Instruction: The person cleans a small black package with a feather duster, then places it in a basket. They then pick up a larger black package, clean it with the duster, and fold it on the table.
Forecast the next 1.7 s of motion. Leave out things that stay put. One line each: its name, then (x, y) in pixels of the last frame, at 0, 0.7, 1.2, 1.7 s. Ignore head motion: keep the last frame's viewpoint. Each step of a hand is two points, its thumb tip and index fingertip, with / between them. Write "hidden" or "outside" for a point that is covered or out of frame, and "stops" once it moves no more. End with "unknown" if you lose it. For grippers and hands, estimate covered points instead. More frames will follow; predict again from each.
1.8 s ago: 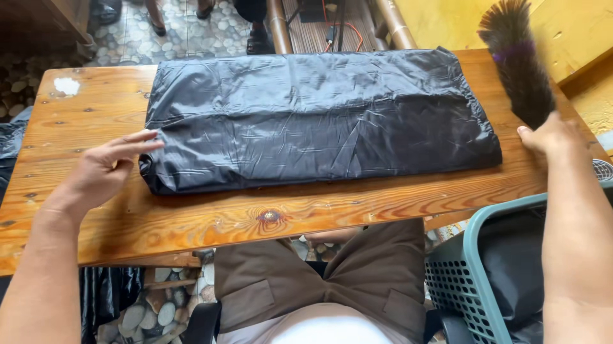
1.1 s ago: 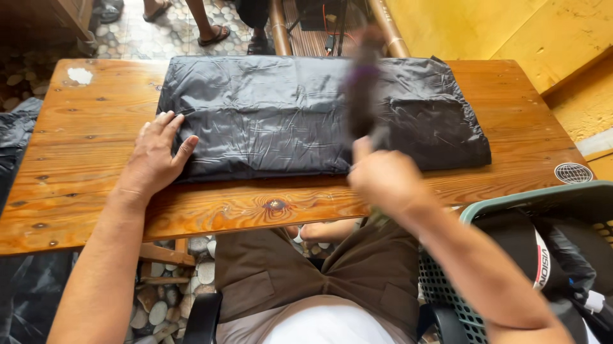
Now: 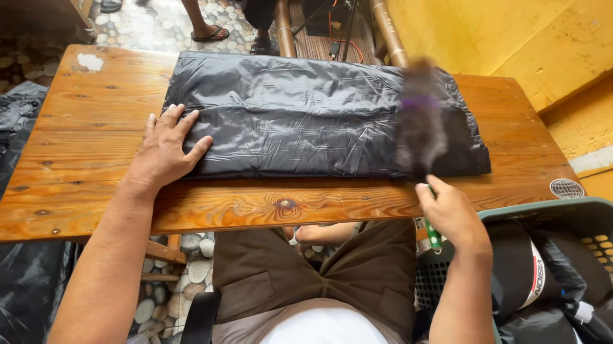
feather duster with green handle: (421, 148) (441, 131) (250, 163) (480, 118)
left hand: (212, 141)/(197, 114) (213, 137)/(186, 114) (197, 118)/(171, 98) (227, 154)/(216, 113)
right hand: (415, 188)/(417, 175) (424, 172)/(425, 158) (305, 227)/(284, 191) (472, 146)/(481, 130)

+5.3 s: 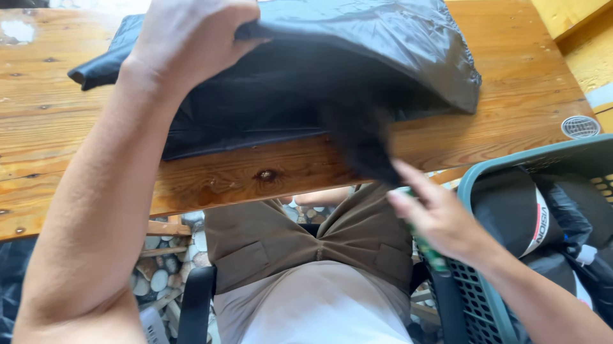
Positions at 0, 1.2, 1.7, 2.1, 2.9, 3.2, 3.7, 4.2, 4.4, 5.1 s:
black folded fabric cover: (306, 62) (326, 65) (299, 72) (299, 73) (304, 68) (306, 75) (303, 1) (323, 69) (322, 69) (316, 71)
feather duster with green handle: (366, 148) (338, 167) (545, 44) (540, 35) outside outside outside outside (529, 31) (524, 40)
left hand: (262, 40)/(237, 38) (183, 91)/(156, 65) (164, 73)/(129, 65) (155, 54)/(119, 74) (149, 26)/(139, 19) (151, 31)/(134, 35) outside (132, 125)/(177, 113) (122, 109)/(145, 87) (185, 24)/(165, 7)
right hand: (397, 197)/(397, 162) (428, 261)/(407, 212) (524, 94)/(533, 79) (530, 81)/(548, 70) (453, 28)/(459, 22) (464, 35)/(462, 32) outside (512, 64)/(491, 50) (537, 63)/(552, 45) (399, 41)/(401, 11)

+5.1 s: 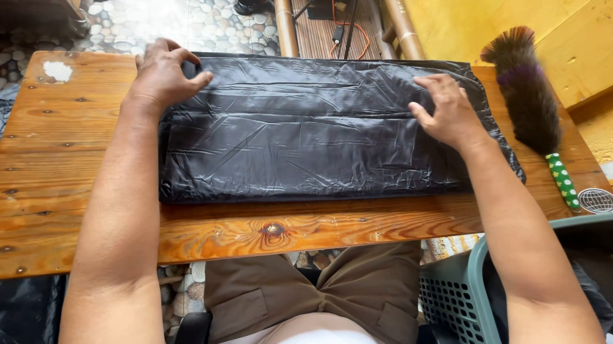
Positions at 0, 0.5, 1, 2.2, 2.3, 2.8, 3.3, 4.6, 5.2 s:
black folded fabric cover: (330, 129) (326, 129) (307, 131) (324, 138) (321, 135) (317, 139) (310, 141) (317, 134) (309, 138)
feather duster with green handle: (534, 115) (534, 115) (534, 115) (534, 115) (534, 115) (533, 107) (374, 137) (405, 158) (483, 153)
left hand: (212, 77)/(196, 61) (202, 78)/(196, 55) (192, 76)/(204, 76) (245, 204)/(244, 175) (244, 203)/(243, 175) (220, 200)/(205, 181) (203, 199)/(190, 181) (180, 193)/(173, 202) (179, 197)/(171, 201)
right hand: (412, 107)/(415, 80) (360, 100)/(359, 61) (370, 86)/(365, 43) (422, 188)/(434, 148) (420, 184)/(431, 149) (552, 163)/(560, 161) (370, 199)/(382, 162) (386, 218)/(398, 190) (453, 206)/(474, 185)

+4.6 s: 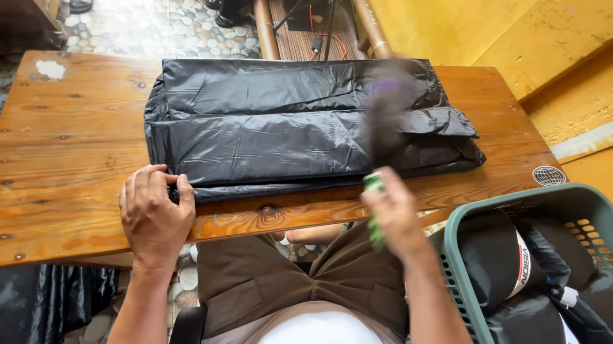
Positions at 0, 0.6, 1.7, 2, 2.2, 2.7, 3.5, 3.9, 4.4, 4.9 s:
feather duster with green handle: (385, 143) (451, 136) (489, 96) (487, 99) stops
left hand: (180, 180)/(173, 189) (179, 184)/(171, 188) (184, 181)/(175, 178) (198, 193)/(189, 160) (197, 186)/(193, 155) (185, 148)/(181, 138) (226, 99)/(211, 64) (207, 112)/(203, 81) (150, 139)/(181, 127) (155, 200)/(163, 152)
right hand: (371, 196)/(381, 172) (429, 182)/(445, 164) (475, 123)/(481, 128) (498, 142)/(507, 140) (495, 134)/(517, 119) (389, 171)/(372, 131) (377, 89)/(382, 59) (371, 119)/(369, 84) (375, 168)/(347, 146) (376, 150)/(367, 138)

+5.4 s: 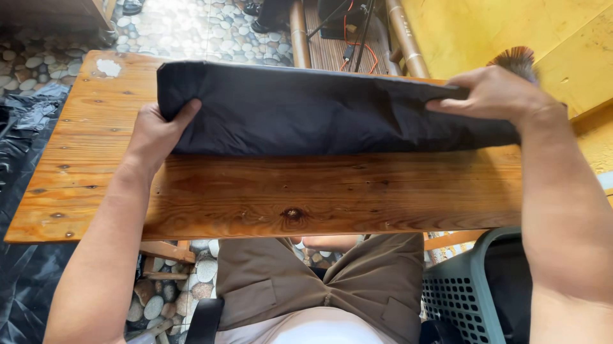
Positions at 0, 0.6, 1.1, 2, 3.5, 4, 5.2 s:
black folded fabric cover: (335, 111) (332, 112) (325, 120) (319, 124) (320, 125) (325, 125) (333, 125)
feather duster with green handle: (517, 63) (517, 63) (517, 63) (517, 63) (517, 63) (517, 63) (258, 172)
left hand: (199, 103)/(195, 119) (186, 90)/(167, 118) (198, 99)/(171, 85) (250, 106)/(227, 88) (233, 102)/(216, 88) (225, 101)/(207, 87) (189, 77)/(184, 80)
right hand: (430, 105)/(446, 109) (479, 93)/(489, 99) (457, 96)/(478, 91) (413, 111)/(430, 104) (442, 110)/(442, 103) (501, 119)/(505, 101) (307, 227)/(295, 189)

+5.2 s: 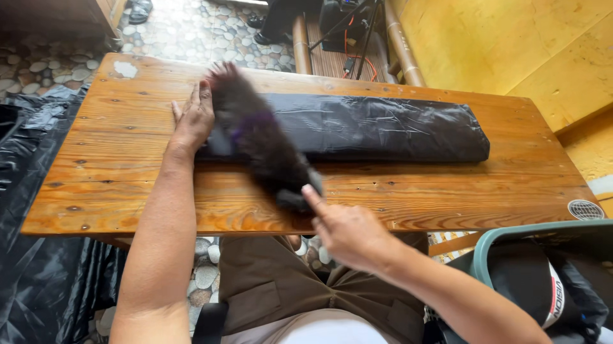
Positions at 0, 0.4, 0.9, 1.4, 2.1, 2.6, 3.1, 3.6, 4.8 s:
black folded fabric cover: (340, 128) (320, 129) (329, 130) (333, 130) (330, 129) (328, 128) (323, 130) (331, 128) (344, 130)
feather duster with green handle: (276, 164) (465, 147) (370, 159) (408, 128) (509, 114) (507, 122) stops
left hand: (207, 78)/(198, 83) (231, 99)/(202, 86) (210, 87)/(198, 86) (215, 90)/(198, 87) (240, 100)/(212, 78) (283, 127)/(269, 102) (245, 110)/(227, 96) (226, 105)/(215, 91) (219, 105)/(212, 95)
right hand: (319, 221)/(307, 185) (469, 189)/(472, 171) (385, 209)/(383, 179) (428, 170)/(427, 153) (497, 139)/(513, 120) (352, 121)/(353, 104) (435, 121)/(445, 111) (438, 119)/(447, 111) (223, 119)/(227, 100)

